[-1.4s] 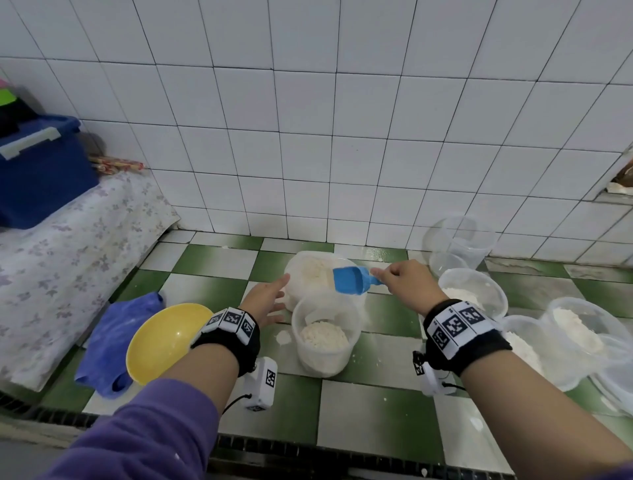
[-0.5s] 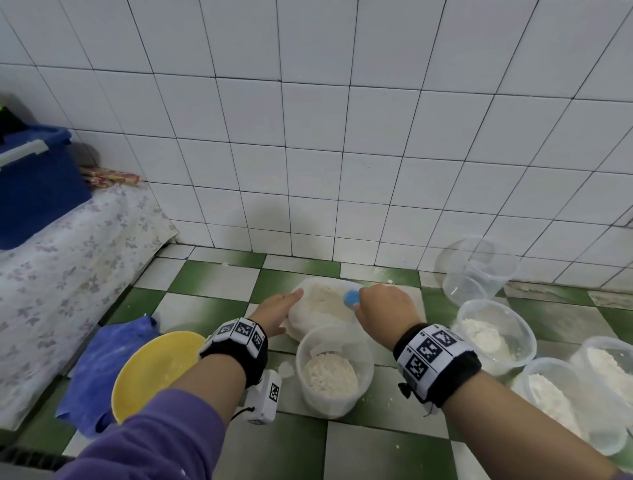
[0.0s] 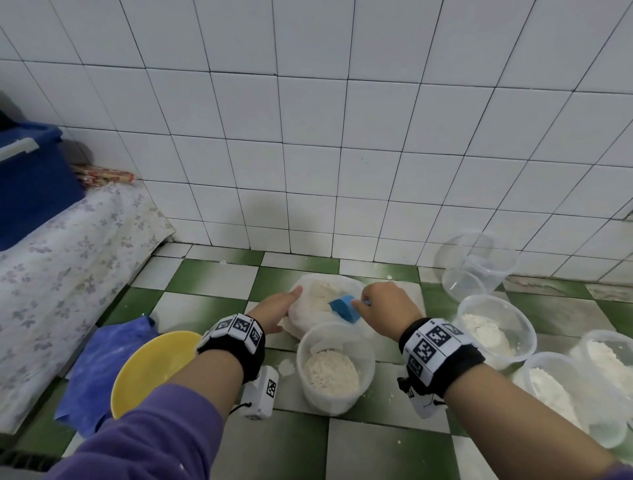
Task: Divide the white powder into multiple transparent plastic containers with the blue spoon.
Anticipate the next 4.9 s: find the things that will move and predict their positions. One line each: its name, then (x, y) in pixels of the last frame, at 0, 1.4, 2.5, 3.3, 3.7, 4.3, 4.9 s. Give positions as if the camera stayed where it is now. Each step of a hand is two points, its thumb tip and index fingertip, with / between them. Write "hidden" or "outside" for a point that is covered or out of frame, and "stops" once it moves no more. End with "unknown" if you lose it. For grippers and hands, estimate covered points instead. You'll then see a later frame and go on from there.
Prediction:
blue plastic scoop: (346, 308) (344, 301) (353, 297) (371, 335) (351, 354) (357, 334) (360, 302)
left hand: (300, 287)/(297, 300) (300, 284)/(297, 300) (306, 290)/(299, 299) (312, 324)/(311, 334) (310, 327)/(309, 339) (300, 319)/(306, 341) (311, 307)/(308, 322)
right hand: (357, 302)/(372, 317) (354, 296)/(369, 314) (373, 293)/(365, 310) (398, 326)/(395, 347) (367, 353)/(378, 367) (389, 329)/(388, 340) (368, 301)/(383, 312)

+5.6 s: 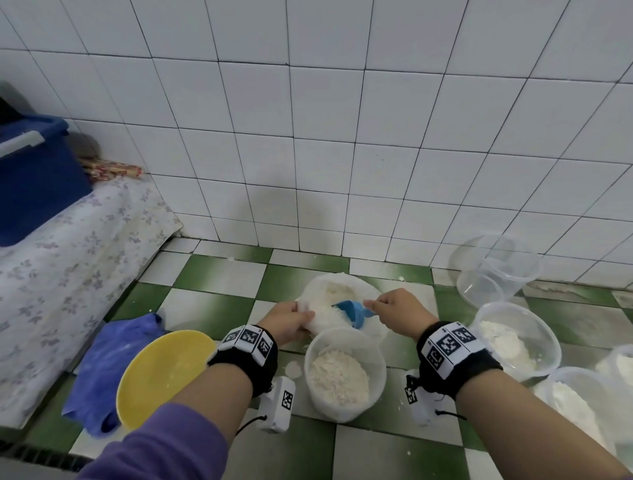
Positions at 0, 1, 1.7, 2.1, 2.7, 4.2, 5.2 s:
blue plastic scoop: (354, 313) (364, 303) (382, 337) (375, 363) (364, 362) (354, 290) (346, 306)
left hand: (312, 317)/(311, 318) (316, 306)/(316, 316) (311, 323)/(315, 333) (316, 333)/(318, 339) (314, 330)/(315, 338) (314, 286)/(315, 286) (315, 285)/(319, 289)
right hand: (366, 304)/(384, 321) (385, 302)/(377, 315) (411, 332)/(408, 347) (390, 353)/(411, 375) (401, 362)/(391, 362) (367, 293)/(369, 300) (365, 303)/(367, 318)

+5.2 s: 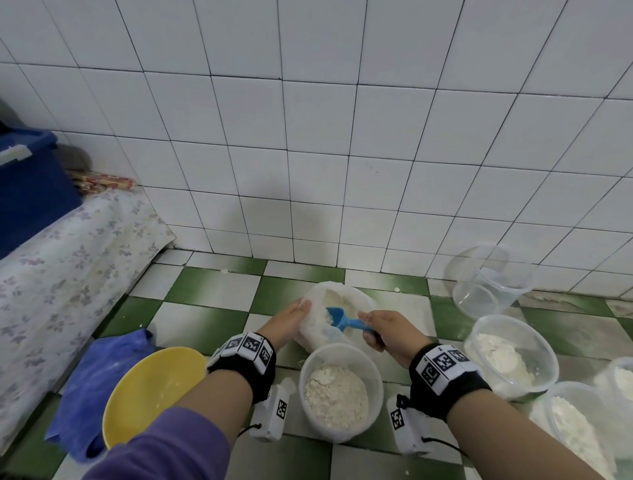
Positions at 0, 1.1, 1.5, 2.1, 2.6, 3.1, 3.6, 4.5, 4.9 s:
blue plastic scoop: (341, 320) (372, 315) (376, 348) (357, 377) (363, 382) (358, 352) (368, 316) (354, 328) (353, 329)
left hand: (309, 299)/(314, 302) (313, 321)/(300, 310) (318, 336)/(304, 337) (312, 355)/(314, 359) (310, 354)/(313, 358) (302, 343)/(312, 360) (303, 324)/(300, 337) (312, 329)/(317, 334) (312, 321)/(311, 319)
right hand: (361, 316)/(362, 333) (410, 317)/(401, 323) (419, 341)/(417, 358) (397, 373)/(386, 381) (408, 373)/(384, 365) (415, 356)/(405, 364) (394, 315)/(404, 335) (373, 319)/(371, 341) (369, 326)/(377, 349)

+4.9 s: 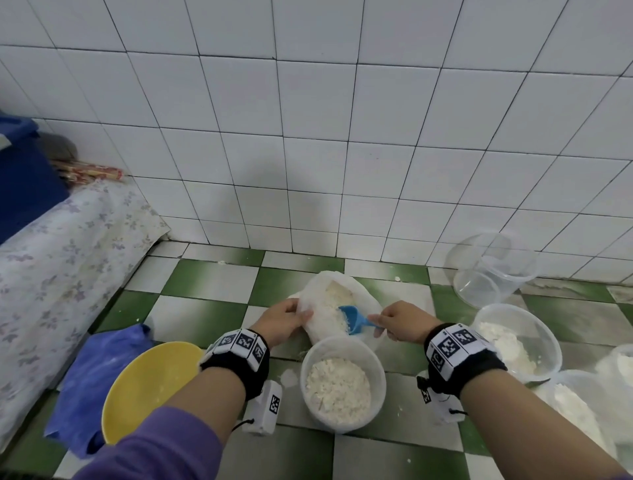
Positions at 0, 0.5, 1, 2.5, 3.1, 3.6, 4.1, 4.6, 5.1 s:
blue plastic scoop: (354, 320) (350, 319) (365, 310) (384, 362) (362, 372) (362, 390) (371, 403) (353, 372) (364, 328)
left hand: (312, 313)/(311, 310) (311, 301)/(315, 313) (312, 307)/(313, 315) (313, 338)/(315, 348) (315, 337)/(310, 346) (315, 338)/(310, 347) (316, 338)/(309, 345) (320, 339)/(308, 344) (310, 323)/(305, 331)
right hand: (369, 317)/(378, 340) (365, 320)/(368, 341) (384, 312)/(384, 332) (404, 357)/(417, 386) (394, 363)/(394, 353) (387, 377)/(392, 373) (392, 379)/(403, 380) (373, 361)/(387, 363) (404, 315)/(420, 330)

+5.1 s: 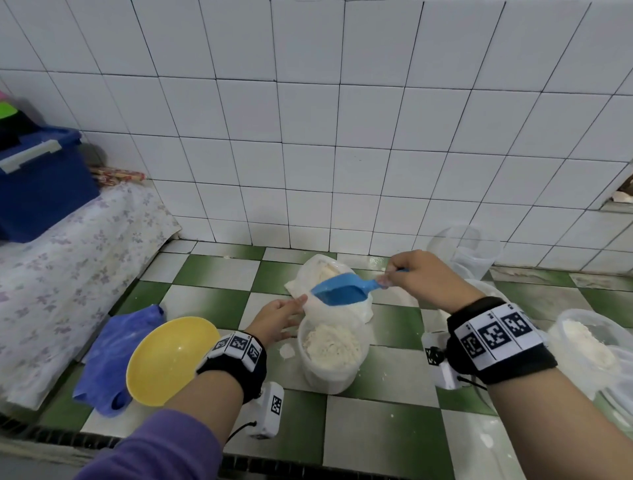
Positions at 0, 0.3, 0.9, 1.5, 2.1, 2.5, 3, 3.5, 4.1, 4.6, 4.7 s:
blue plastic scoop: (347, 289) (357, 278) (338, 284) (343, 284) (353, 283) (362, 307) (351, 322) (356, 310) (340, 292) stops
left hand: (305, 297)/(300, 308) (296, 281)/(291, 288) (303, 270)/(310, 280) (303, 271)/(307, 284) (311, 301)/(297, 299) (311, 311)/(309, 311) (312, 312)/(313, 313) (310, 311)/(314, 314) (309, 314)/(312, 316) (309, 316)/(310, 321) (309, 315)/(309, 321)
right hand: (380, 276)/(392, 288) (375, 269)/(390, 288) (350, 280)/(358, 298) (359, 281)/(357, 301) (378, 283)/(370, 300) (396, 307)/(391, 326) (382, 319)/(392, 329) (397, 312)/(398, 319) (360, 289)/(356, 308) (355, 306)/(361, 308) (357, 310)/(363, 309)

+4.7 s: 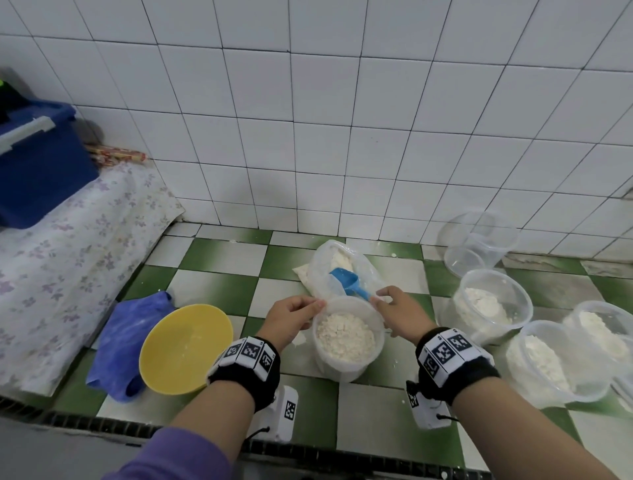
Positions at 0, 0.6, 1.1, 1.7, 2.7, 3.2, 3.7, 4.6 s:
clear plastic container with white powder: (348, 338) (360, 345) (451, 360) (473, 345) (479, 344) stops
empty clear plastic container: (480, 244) (480, 244) (480, 244) (480, 244) (483, 243) (473, 222) (401, 248) (338, 347)
left hand: (322, 305)/(322, 309) (337, 310)/(334, 316) (432, 329)/(438, 320) (452, 315)/(450, 312) (412, 234)/(415, 243) (402, 228)/(405, 238) (357, 227)/(359, 239) (324, 306)/(320, 314)
right hand: (371, 299)/(375, 298) (391, 328)/(387, 330) (496, 364)/(493, 374) (516, 351)/(525, 369) (497, 243)/(513, 245) (513, 216)/(507, 219) (446, 229)/(434, 225) (360, 325)/(359, 320)

